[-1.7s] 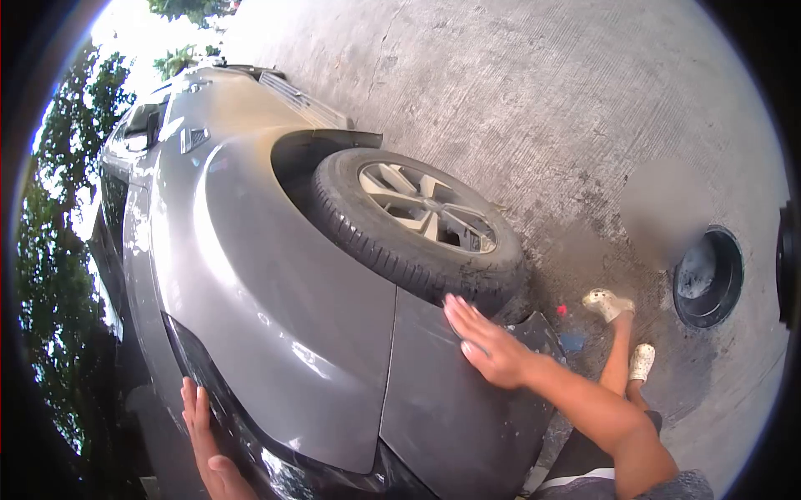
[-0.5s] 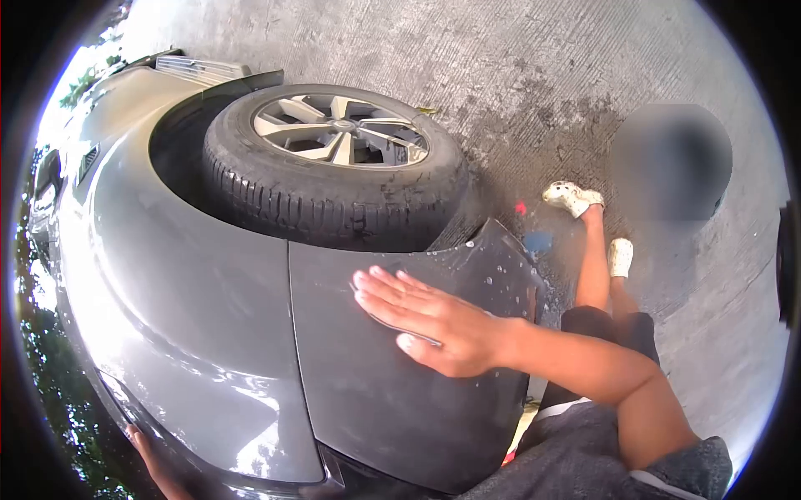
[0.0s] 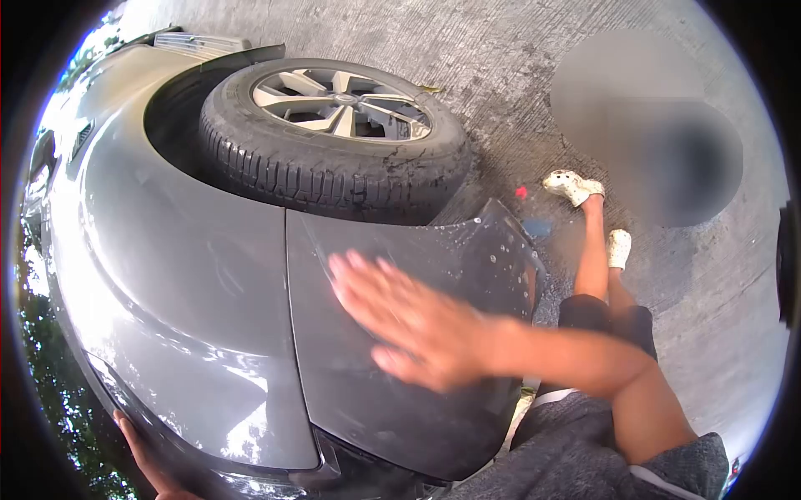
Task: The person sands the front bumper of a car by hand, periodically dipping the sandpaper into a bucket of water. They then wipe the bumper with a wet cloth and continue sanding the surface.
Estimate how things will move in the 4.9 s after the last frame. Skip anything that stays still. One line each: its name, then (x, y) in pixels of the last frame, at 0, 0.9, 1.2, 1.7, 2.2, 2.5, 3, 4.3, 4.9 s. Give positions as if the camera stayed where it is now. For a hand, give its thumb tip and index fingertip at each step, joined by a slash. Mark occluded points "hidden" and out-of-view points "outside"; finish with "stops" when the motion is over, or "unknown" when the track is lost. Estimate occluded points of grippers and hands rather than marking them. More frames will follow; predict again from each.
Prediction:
blue-gray sandpaper sheet: (369, 312) (432, 340) (432, 307) hidden hidden hidden hidden (774, 287) hidden
right hand: (372, 342)/(335, 272) (445, 367)/(406, 312) (442, 333)/(408, 278) (438, 275)/(411, 233) (677, 183)/(675, 169) (660, 168)/(663, 157) (626, 257)/(617, 225) (775, 282)/(772, 265) unknown

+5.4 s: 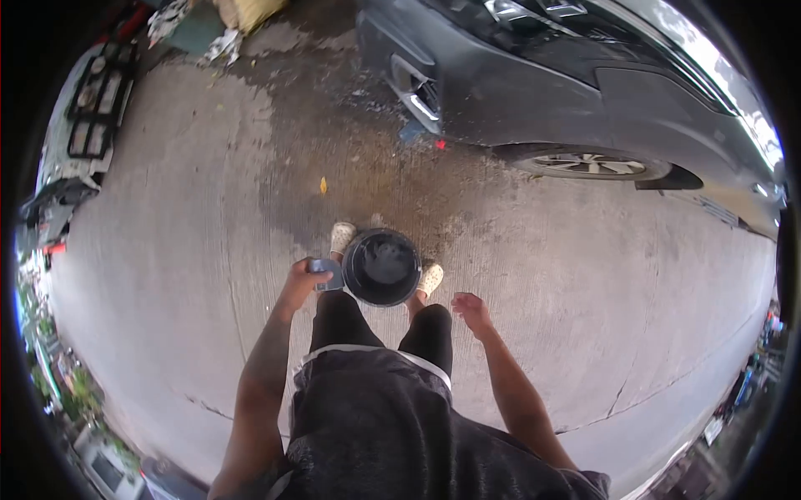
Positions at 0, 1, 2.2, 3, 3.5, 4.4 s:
blue-gray sandpaper sheet: (325, 274) (375, 370) (573, 122) (543, 136) (519, 140) (524, 141)
black wet cloth: hidden (383, 266) (651, 11) (654, 9) (651, 19) (643, 0)
left hand: (333, 274)/(332, 265) (370, 373)/(365, 365) (569, 114)/(527, 112) (545, 140)/(518, 136) (529, 136)/(503, 138) (534, 140)/(510, 133)
right hand: (454, 298)/(452, 296) (393, 278)/(397, 271) unknown

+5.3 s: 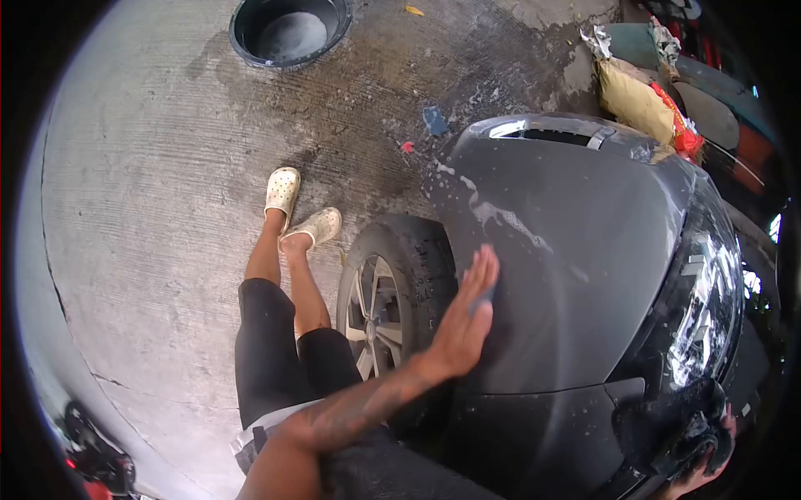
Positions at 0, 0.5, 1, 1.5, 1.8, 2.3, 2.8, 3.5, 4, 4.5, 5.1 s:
blue-gray sandpaper sheet: (482, 297) (482, 246) (476, 333) (480, 290) (504, 295) (516, 361) (514, 304) (564, 344) (643, 483) (619, 429) (670, 420)
black wet cloth: (676, 427) (674, 431) (679, 430) (674, 431) (673, 430) (672, 426) (668, 424) (672, 408) (697, 404) (707, 404) (729, 377)
left hand: (482, 279)/(484, 239) (491, 273)/(494, 231) (481, 329)/(477, 284) (486, 316)/(486, 266) (505, 314)/(514, 259) (517, 347)/(536, 292) (514, 303)/(528, 250) (565, 346)/(585, 290) (649, 492)/(675, 431) (655, 389)/(645, 377) (700, 387)/(691, 366)
right hand: (712, 444)/(729, 416) (710, 450)/(730, 418) (713, 449)/(733, 415) (710, 447)/(730, 417) (710, 447)/(729, 417) (709, 444)/(727, 415) (677, 457)/(720, 417) (685, 438)/(718, 404) (706, 431)/(735, 395) (692, 432)/(723, 404) (716, 397)/(745, 377)

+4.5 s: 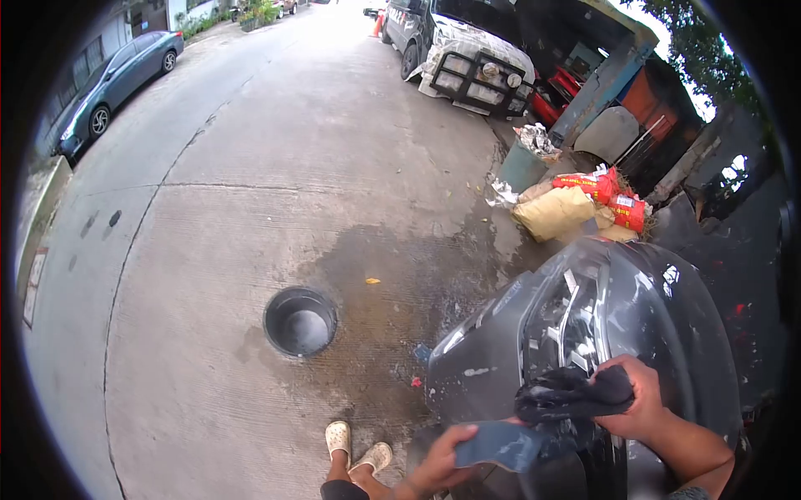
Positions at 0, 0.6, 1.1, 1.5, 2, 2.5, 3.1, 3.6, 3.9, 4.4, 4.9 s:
blue-gray sandpaper sheet: (498, 446) (543, 424) (319, 345) (353, 371) (407, 408) (470, 443) (449, 433) (435, 426) (443, 420) (456, 410) (470, 446)
black wet cloth: (576, 394) (586, 365) (568, 369) (559, 401) (551, 429) (660, 359) (657, 359) (634, 366) (635, 364) (633, 362) (622, 364)
left hand: (472, 418)/(511, 418) (523, 399)/(553, 389) (301, 352)/(303, 347) (414, 403)/(409, 373) (485, 437)/(478, 404) (468, 441)/(460, 414) (470, 426)/(449, 402) (428, 423)/(434, 405) (461, 429)/(447, 408) (444, 411)/(443, 395) (473, 443)/(458, 417)
right hand: (592, 412)/(601, 378) (594, 381)/(607, 347) (602, 364)/(599, 341) (571, 415)/(586, 397) (568, 446)/(559, 423) (671, 356)/(681, 334) (683, 356)/(687, 327) (647, 368)/(661, 334) (648, 370)/(658, 336) (638, 370)/(659, 330) (626, 373)/(644, 334)

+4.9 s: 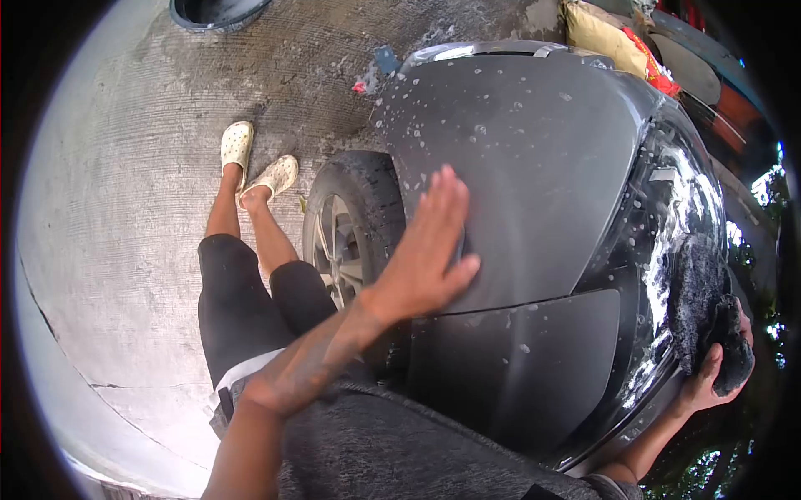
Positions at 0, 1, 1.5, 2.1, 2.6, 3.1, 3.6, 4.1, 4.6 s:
blue-gray sandpaper sheet: (456, 240) hidden hidden hidden (398, 109) (374, 84) (356, 68) (377, 80) (374, 109)
black wet cloth: (708, 312) (651, 309) (689, 326) (693, 371) (670, 291) (638, 289) (612, 287) (559, 232) (549, 220)
left hand: (463, 236)/(456, 173) (463, 262)/(458, 199) (512, 187)/(507, 125) (438, 181)/(429, 140) (396, 94)/(393, 79) (373, 73)/(383, 51) (355, 70)/(376, 55) (374, 104)/(385, 79) (374, 115)/(385, 88)
right hand: (718, 341)/(738, 314) (618, 366)/(680, 326) (670, 324)/(708, 304) (685, 370)/(713, 353) (657, 295)/(703, 284) (618, 332)/(661, 346) (599, 312)/(654, 298) (532, 267)/(595, 251) (518, 257)/(586, 232)

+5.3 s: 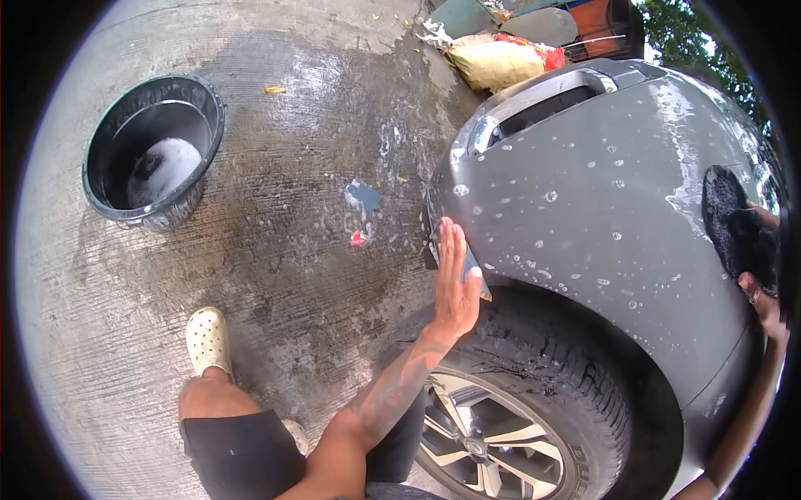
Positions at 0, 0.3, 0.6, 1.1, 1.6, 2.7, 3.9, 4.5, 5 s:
blue-gray sandpaper sheet: (468, 269) (414, 224) (424, 201) (433, 212) (452, 199) (447, 211) (438, 158) (441, 217) (433, 160)
left hand: (471, 256)/(457, 216) (389, 211)/(396, 186) (399, 207)/(403, 192) (441, 241)/(433, 200) (462, 196)/(443, 160) (455, 210)/(444, 172) (439, 194)/(444, 167) (443, 217)/(437, 180) (438, 166)/(445, 157)
right hand: (741, 274)/(759, 213) (744, 278)/(761, 220) (742, 284)/(760, 206) (740, 283)/(758, 209) (744, 282)/(760, 210) (738, 283)/(756, 219) (735, 289)/(745, 213) stops

